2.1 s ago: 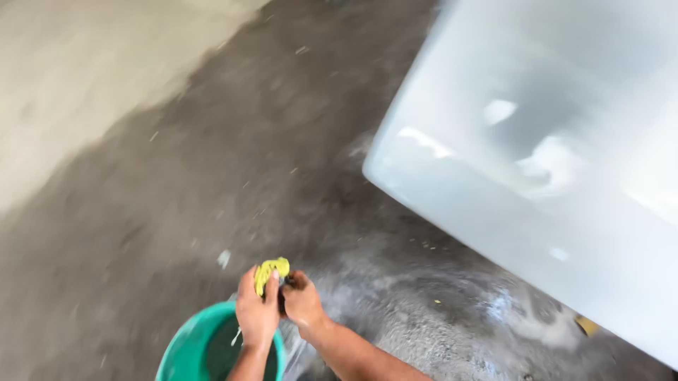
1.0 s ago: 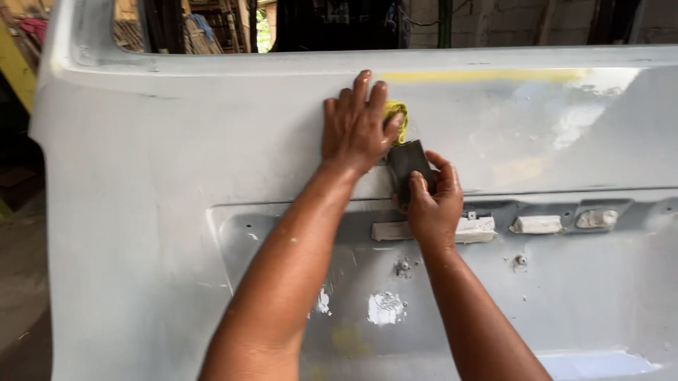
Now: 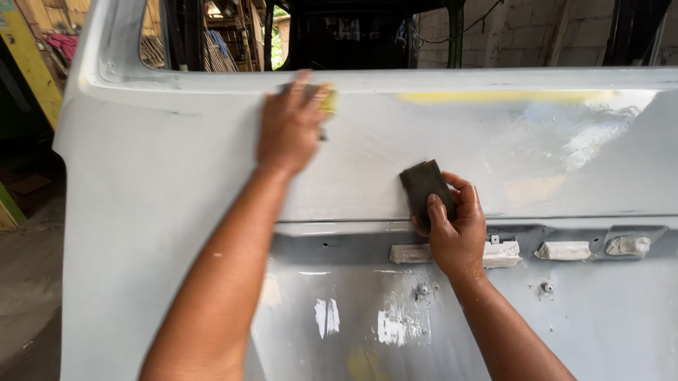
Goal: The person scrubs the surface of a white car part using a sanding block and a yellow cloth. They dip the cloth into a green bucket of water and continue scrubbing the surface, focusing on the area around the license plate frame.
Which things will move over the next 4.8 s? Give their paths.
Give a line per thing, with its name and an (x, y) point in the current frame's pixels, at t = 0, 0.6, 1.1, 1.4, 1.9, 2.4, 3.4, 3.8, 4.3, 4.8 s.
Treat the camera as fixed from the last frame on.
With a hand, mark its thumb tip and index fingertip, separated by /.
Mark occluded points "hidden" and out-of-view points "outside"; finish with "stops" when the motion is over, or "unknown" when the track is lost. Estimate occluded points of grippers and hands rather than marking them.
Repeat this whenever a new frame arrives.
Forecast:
yellow and grey cloth: (311, 104) (258, 95) (213, 88) (188, 112) (180, 120) (173, 120) (167, 113) (171, 115) (296, 105) (399, 137)
dark sanding block: (428, 194) (383, 150) (382, 91) (272, 84) (238, 97) (264, 83) (280, 79) (415, 80) (390, 58) (405, 88)
left hand: (317, 117)/(328, 95) (284, 73)/(288, 69) (207, 95)/(205, 86) (186, 124)/(179, 114) (180, 137)/(172, 124) (178, 137)/(167, 124) (170, 133)/(160, 118) (176, 135)/(164, 118) (323, 129)/(317, 104) (420, 160)/(420, 136)
right hand: (432, 196)/(439, 176) (393, 169)/(388, 152) (394, 108)/(385, 88) (287, 97)/(274, 84) (239, 102)/(238, 90) (269, 96)/(267, 75) (281, 91)/(280, 71) (416, 89)/(416, 73) (392, 69)/(391, 50) (408, 97)/(412, 80)

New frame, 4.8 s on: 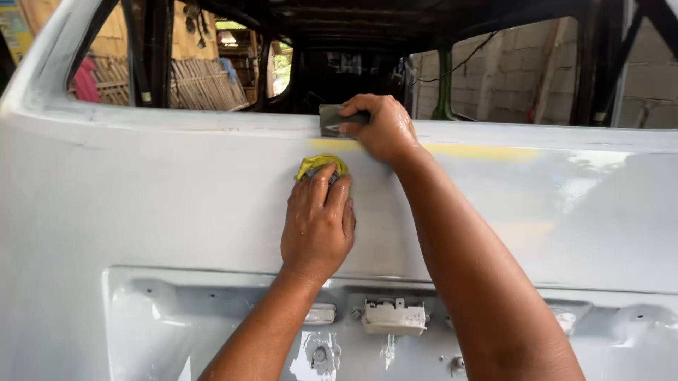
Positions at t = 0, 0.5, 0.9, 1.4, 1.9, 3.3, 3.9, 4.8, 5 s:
yellow and grey cloth: (322, 175) (323, 174) (319, 176) (336, 122) (336, 128) (326, 122) stops
dark sanding block: (341, 121) (423, 122) (421, 126) (422, 116) (381, 123) (459, 115) (389, 110) (524, 116) (512, 126)
left hand: (346, 200)/(345, 175) (349, 202)/(345, 176) (344, 201)/(342, 177) (363, 139)/(360, 119) (361, 144)/(356, 121) (350, 140)/(345, 116) (347, 136)/(338, 111) stops
right hand: (345, 130)/(348, 113) (423, 133)/(423, 116) (421, 136)/(421, 120) (422, 128)/(426, 111) (384, 132)/(386, 115) (459, 127)/(459, 108) (393, 122)/(394, 103) (531, 119)/(526, 109) (515, 129)/(509, 118)

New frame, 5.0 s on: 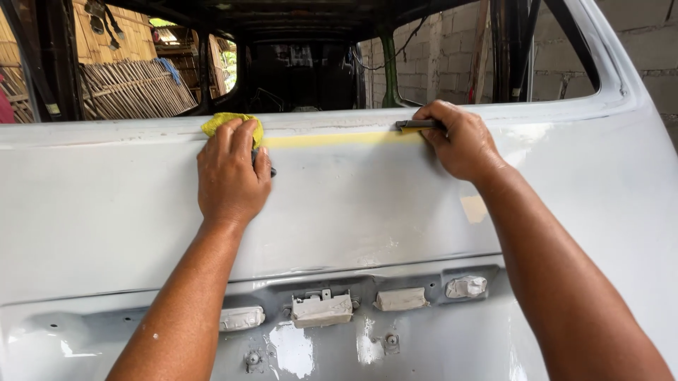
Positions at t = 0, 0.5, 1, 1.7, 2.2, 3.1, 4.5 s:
yellow and grey cloth: (237, 132) (225, 132) (210, 136) (217, 137) (215, 137) (217, 142) (105, 177)
dark sanding block: (422, 126) (286, 128) (308, 126) (340, 106) (290, 132) (418, 139) (240, 137)
left hand: (264, 151)/(252, 121) (241, 149)/(223, 120) (233, 159)/(210, 127) (233, 161)/(216, 129) (231, 157)/(213, 124) (230, 163)/(211, 135) (98, 198)/(70, 165)
right hand: (424, 128)/(419, 118) (303, 129)/(296, 124) (314, 132)/(304, 126) (342, 113)/(333, 100) (291, 132)/(285, 124) (398, 161)/(417, 128) (200, 185)/(222, 122)

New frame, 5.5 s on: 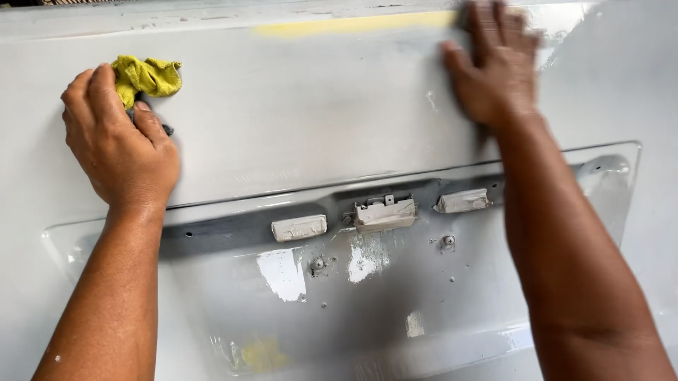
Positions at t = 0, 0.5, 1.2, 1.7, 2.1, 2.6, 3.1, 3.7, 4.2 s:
yellow and grey cloth: (141, 88) (146, 88) (165, 97) (152, 97) (165, 105) (163, 103) (162, 104) (191, 94) (325, 53)
dark sanding block: (487, 23) (336, 42) (299, 61) (205, 48) (442, 47) (376, 44) (229, 53) (292, 69) (432, 64)
left hand: (135, 118)/(107, 78) (137, 121)/(115, 85) (164, 121)/(136, 82) (170, 119)/(136, 78) (174, 126)/(137, 81) (171, 124)/(130, 79) (172, 124)/(130, 79) (207, 107)/(172, 68) (346, 66)/(329, 28)
right hand: (445, 52)/outside (303, 94)/(312, 25) (273, 112)/(276, 50) (175, 93)/(173, 30) (401, 67)/(431, 21) (352, 86)/(362, 27) (208, 100)/(204, 36) (274, 120)/(275, 55) (406, 109)/(431, 43)

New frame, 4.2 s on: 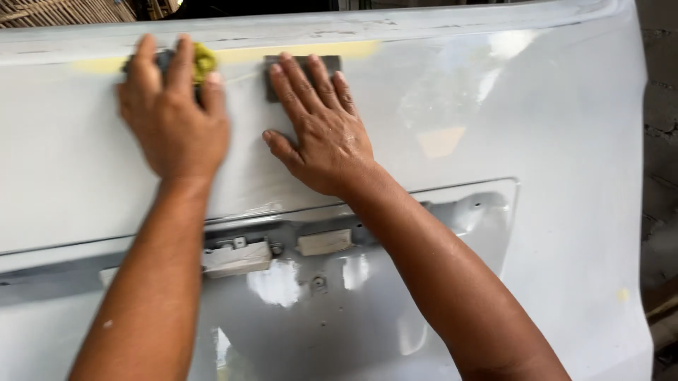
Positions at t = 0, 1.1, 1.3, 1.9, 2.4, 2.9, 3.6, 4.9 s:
yellow and grey cloth: (182, 68) (396, 52) (385, 75) (410, 139) (49, 193) outside outside outside
dark sanding block: (303, 78) (477, 98) (478, 92) (476, 106) (389, 129) (431, 140) (401, 149) (148, 244)
left hand: (210, 82)/(184, 42) (394, 70)/(399, 34) (390, 97)/(400, 64) (422, 162)/(425, 129) (77, 196)/(36, 170) outside outside outside
right hand: (281, 125)/(300, 57) (473, 109)/(479, 90) (478, 107)/(482, 90) (476, 125)/(480, 103) (340, 180)/(367, 117) (376, 161)/(400, 120) (358, 156)/(399, 124) (156, 254)/(124, 246)

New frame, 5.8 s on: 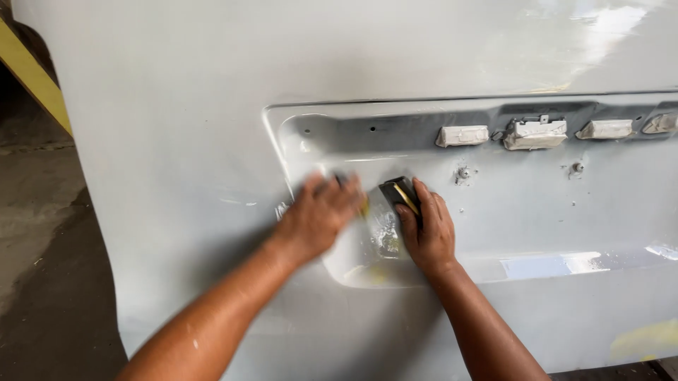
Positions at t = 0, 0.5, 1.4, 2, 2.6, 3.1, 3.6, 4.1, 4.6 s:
yellow and grey cloth: (344, 193) (328, 170) (324, 149) (330, 175) (321, 158) (322, 185) (330, 219) (349, 289) (271, 124)
left hand: (334, 212)/(361, 194) (340, 188)/(330, 144) (338, 171)/(319, 113) (342, 195)/(308, 152) (336, 182)/(294, 118) (334, 209)/(301, 154) (339, 239)/(312, 189) (362, 301)/(337, 252) (275, 125)/(224, 76)

